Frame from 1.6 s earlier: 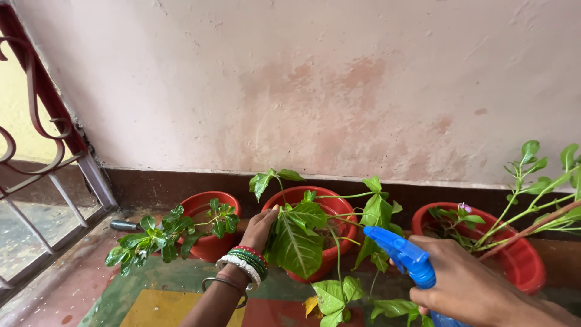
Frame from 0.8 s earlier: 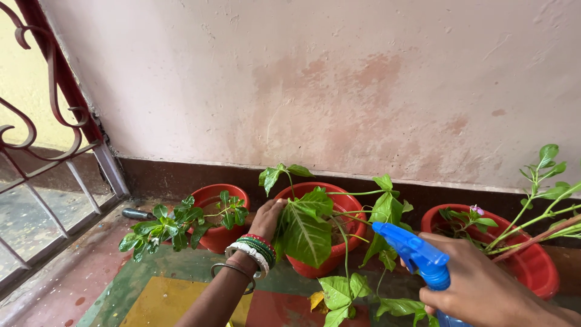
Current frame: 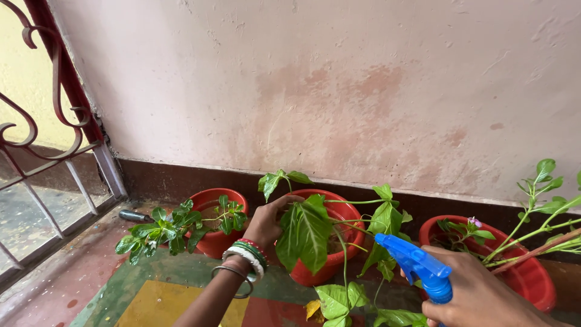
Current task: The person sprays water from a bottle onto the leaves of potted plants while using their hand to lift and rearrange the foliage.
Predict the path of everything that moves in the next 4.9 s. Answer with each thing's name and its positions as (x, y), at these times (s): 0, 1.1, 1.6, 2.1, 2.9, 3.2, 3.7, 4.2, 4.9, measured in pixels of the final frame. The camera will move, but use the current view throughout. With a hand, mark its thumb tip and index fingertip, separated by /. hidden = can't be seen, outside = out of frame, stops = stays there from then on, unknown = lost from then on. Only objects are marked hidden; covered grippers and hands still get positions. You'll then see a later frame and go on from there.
blue spray bottle: (430, 277) (420, 262) (423, 258) (421, 262) (442, 253) (442, 256) (429, 259) (421, 266) (415, 267)
broad-leaved plant branch: (305, 230) (320, 189) (319, 188) (321, 192) (317, 186) (314, 184) (312, 185) (316, 185) (323, 191)
left hand: (289, 225)/(302, 198) (299, 194)/(293, 195) (300, 194)/(295, 197) (302, 196)/(296, 198) (298, 195)/(289, 201) (296, 193)/(287, 201) (293, 193)/(287, 202) (298, 194)/(295, 205) (304, 197)/(300, 207)
right hand: (429, 306)/(411, 269) (417, 285)/(422, 264) (415, 285)/(412, 255) (417, 285)/(411, 256) (438, 282)/(445, 262) (436, 285)/(445, 263) (422, 287)/(419, 261) (417, 294)/(420, 269) (411, 295)/(408, 260)

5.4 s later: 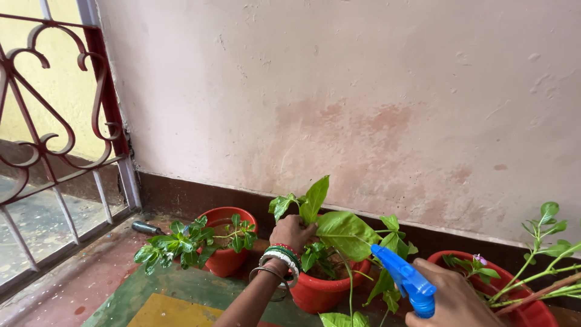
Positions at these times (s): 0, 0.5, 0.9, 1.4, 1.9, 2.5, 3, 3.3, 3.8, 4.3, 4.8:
blue spray bottle: (417, 291) (417, 277) (423, 270) (431, 274) (431, 280) (426, 287) (428, 294) (430, 291) (421, 293) (411, 293) (388, 293)
broad-leaved plant branch: (335, 225) (334, 229) (334, 229) (336, 230) (336, 232) (336, 228) (338, 228) (337, 228) (327, 219) (316, 215) (312, 211)
left hand: (317, 224)/(310, 232) (316, 227)/(309, 234) (316, 228)/(309, 234) (318, 229)/(311, 236) (319, 229)/(311, 234) (319, 227)/(310, 233) (318, 225)/(313, 231) (319, 223)/(314, 231) (313, 222)/(307, 219) (300, 216)/(291, 221) (296, 214)/(287, 222)
right hand: (414, 310)/(413, 282) (409, 300)/(403, 264) (413, 295)/(414, 268) (423, 300)/(426, 271) (422, 310)/(422, 279) (420, 311)/(408, 275) (424, 319)/(411, 285) (424, 316)/(426, 286) (418, 318)/(405, 281) (409, 316)/(405, 287) (391, 317)/(392, 293)

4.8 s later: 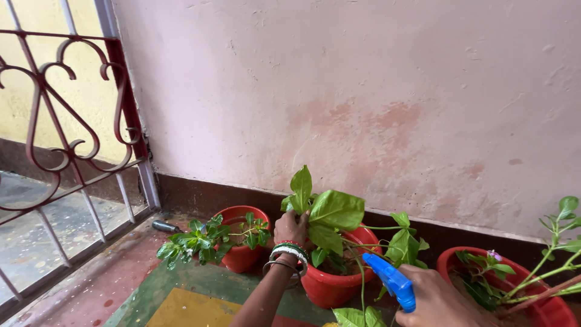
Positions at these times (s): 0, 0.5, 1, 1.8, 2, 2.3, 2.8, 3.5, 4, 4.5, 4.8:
blue spray bottle: (400, 289) (412, 285) (416, 297) (439, 292) (438, 289) (430, 284) (418, 278) (430, 270) (439, 270) (435, 271) (441, 273)
broad-leaved plant branch: (325, 209) (327, 209) (329, 210) (331, 210) (332, 211) (331, 214) (334, 215) (336, 216) (335, 217) (335, 218) (325, 226)
left hand: (309, 212)/(300, 220) (311, 214)/(302, 220) (313, 214)/(305, 222) (315, 216)/(309, 225) (315, 217)/(308, 225) (315, 218)/(308, 225) (316, 219)/(310, 223) (318, 217)/(312, 222) (318, 218)/(312, 221) (318, 219)/(312, 221) (313, 217)/(308, 219)
right hand: (403, 311)/(404, 288) (414, 308)/(419, 286) (418, 323)/(422, 299) (437, 321)/(442, 297) (439, 316)/(444, 293) (425, 308)/(436, 287) (412, 304)/(420, 283) (422, 292)/(420, 262) (432, 292)/(438, 275) (429, 293)/(436, 280) (435, 298)/(440, 282)

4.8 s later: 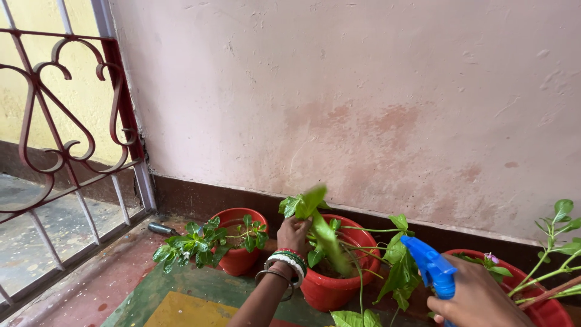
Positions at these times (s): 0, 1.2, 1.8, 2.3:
blue spray bottle: (439, 275) (430, 279) (431, 294) (437, 303)
broad-leaved plant branch: (323, 227) (332, 248) stops
left hand: (311, 218)/(306, 220) (323, 230)/(321, 212) (326, 236)/(327, 215) (326, 235)/(326, 214)
right hand: (434, 301)/(439, 285) (409, 305)/(407, 273) (430, 318)/(406, 284) outside/(413, 292)

